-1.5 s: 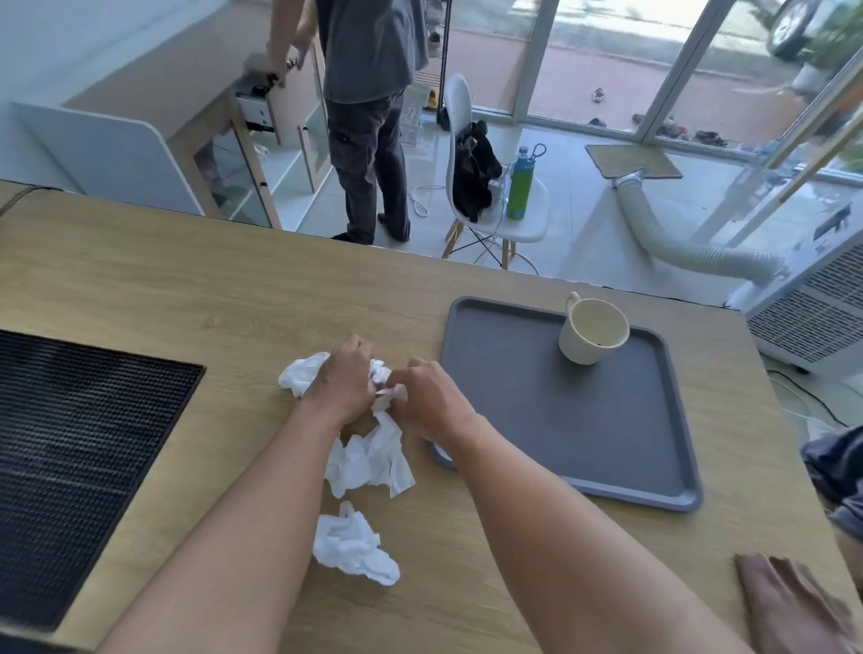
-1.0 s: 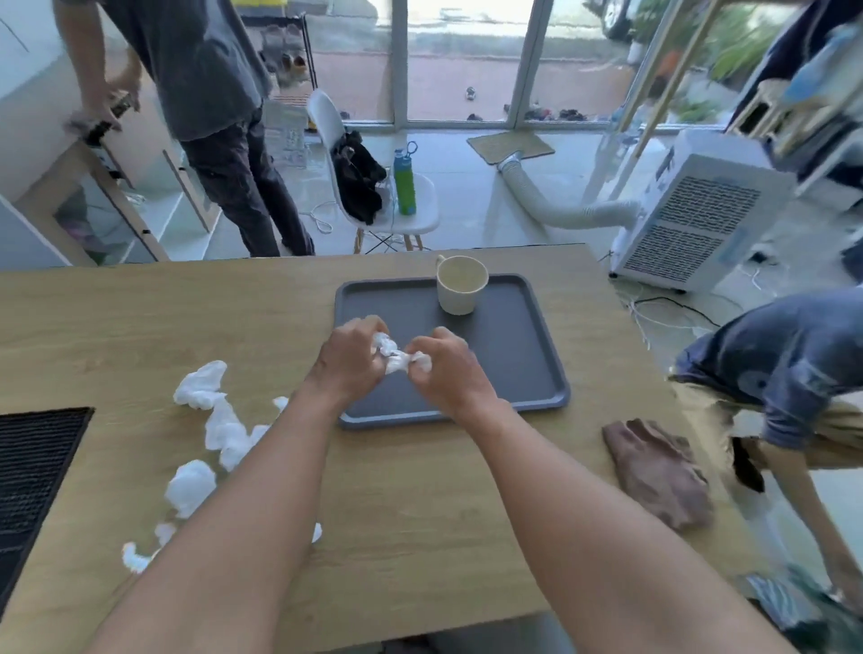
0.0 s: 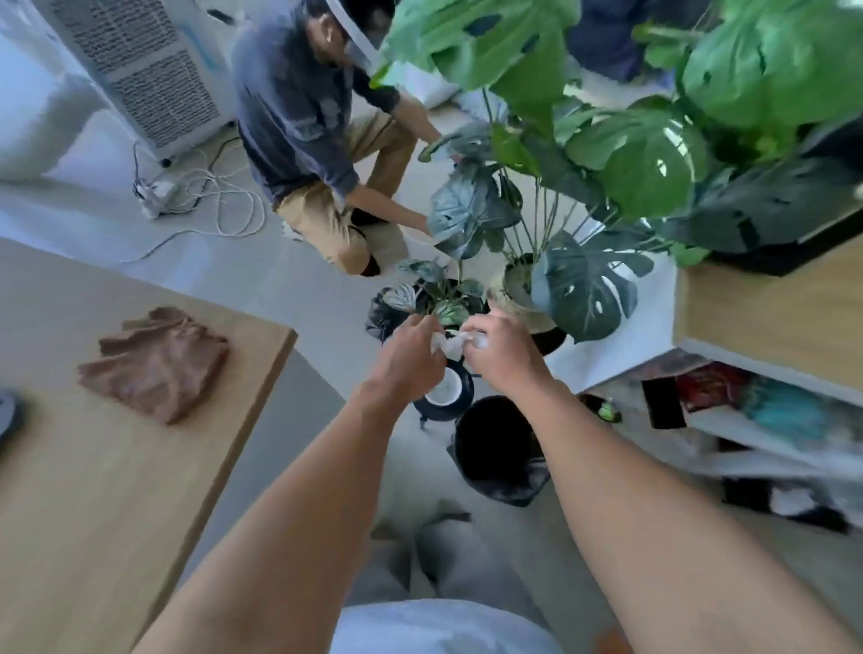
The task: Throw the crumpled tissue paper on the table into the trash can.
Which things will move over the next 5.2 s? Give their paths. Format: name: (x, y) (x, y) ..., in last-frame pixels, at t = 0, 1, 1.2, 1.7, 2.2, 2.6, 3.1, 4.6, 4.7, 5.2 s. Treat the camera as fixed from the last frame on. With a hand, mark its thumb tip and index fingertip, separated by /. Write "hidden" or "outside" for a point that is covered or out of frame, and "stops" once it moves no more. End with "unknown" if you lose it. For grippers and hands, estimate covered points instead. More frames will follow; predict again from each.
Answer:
crumpled white tissue: (444, 345) (502, 464) stops
crumpled white tissue: outside outside outside outside outside outside outside outside (52, 481) (477, 422)
crumpled white tissue: outside outside outside outside outside outside outside (6, 508) (98, 454) (509, 411)
left hand: (437, 352)/(440, 334) (504, 466)/(498, 453) (497, 465)/(492, 456) (410, 401)/(405, 396) outside outside outside outside (24, 494)/(14, 470) (472, 419)/(478, 404)
right hand: (470, 345)/(462, 337) (540, 471)/(537, 457) (539, 469)/(531, 465) (432, 384)/(442, 398) (16, 511)/(39, 508) outside outside outside/(1, 489) (103, 452)/(107, 443) (523, 409)/(524, 415)

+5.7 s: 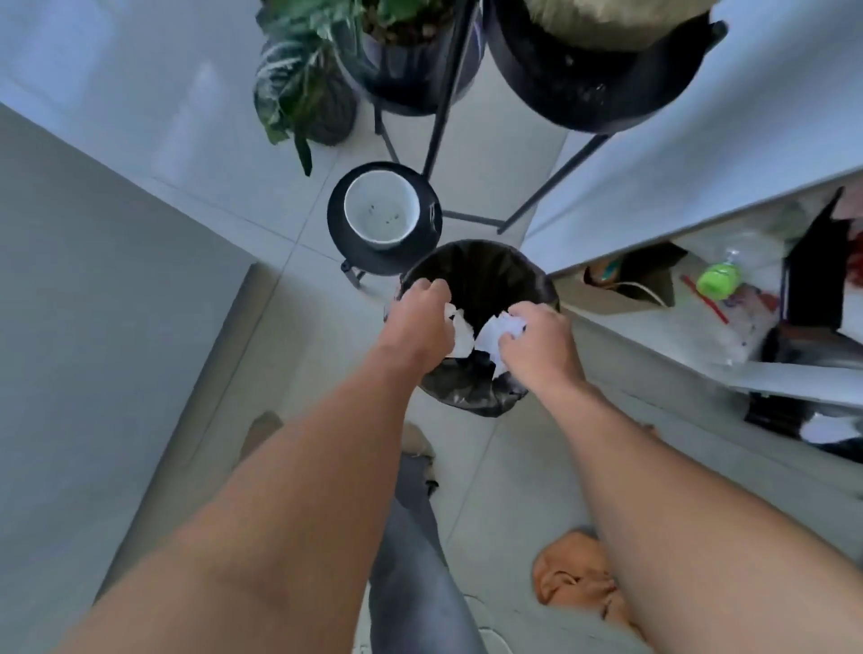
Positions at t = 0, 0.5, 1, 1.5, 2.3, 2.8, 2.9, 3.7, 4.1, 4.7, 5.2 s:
crumpled white tissue: (458, 333) (445, 352) (445, 352) hidden hidden hidden hidden hidden hidden hidden hidden
crumpled white tissue: (498, 337) (462, 344) (462, 344) hidden hidden hidden hidden hidden hidden hidden hidden
left hand: (440, 318)/(444, 297) (403, 290)/(408, 273) unknown
right hand: (516, 335)/(510, 316) (483, 287)/(476, 292) unknown

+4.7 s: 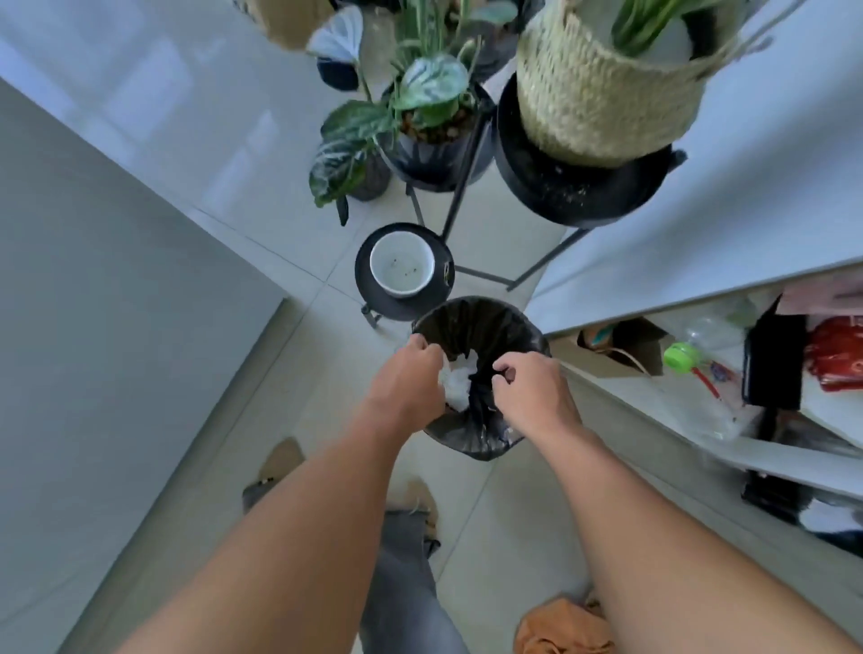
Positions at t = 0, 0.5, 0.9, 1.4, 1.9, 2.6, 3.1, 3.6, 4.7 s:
crumpled white tissue: hidden hidden hidden hidden hidden hidden (531, 363) (475, 367) hidden
left hand: (434, 381)/(436, 365) outside unknown

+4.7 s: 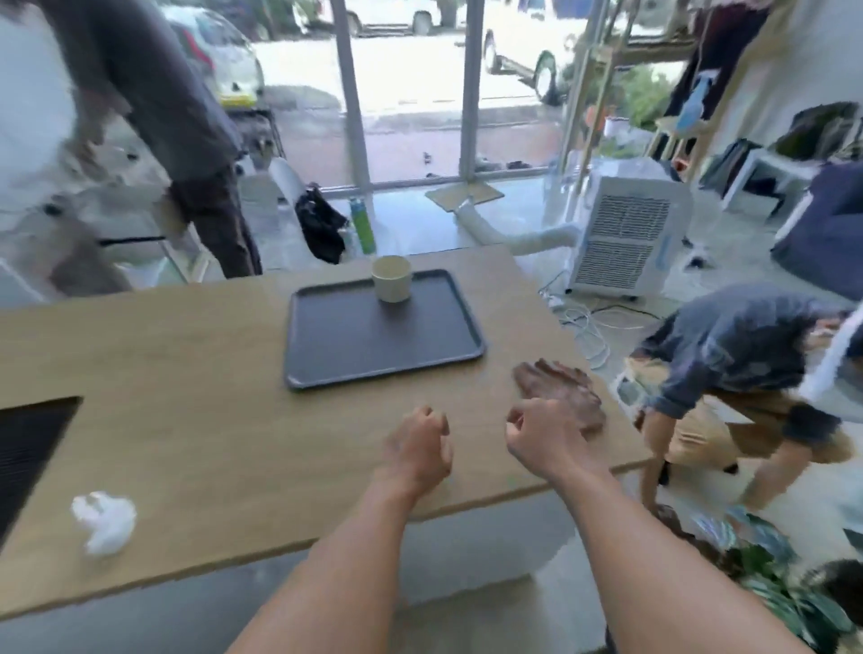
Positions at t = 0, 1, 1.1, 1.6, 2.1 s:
crumpled white tissue: (105, 522) (187, 459) (214, 447) (269, 436) (416, 433)
left hand: (448, 437)/(447, 430) (196, 465)/(187, 442) (224, 445)/(217, 430) (274, 450)/(272, 427) (413, 446)/(424, 428)
right hand: (514, 426)/(509, 429) (199, 465)/(198, 445) (226, 448)/(221, 438) (276, 443)/(273, 420) (422, 444)/(417, 436)

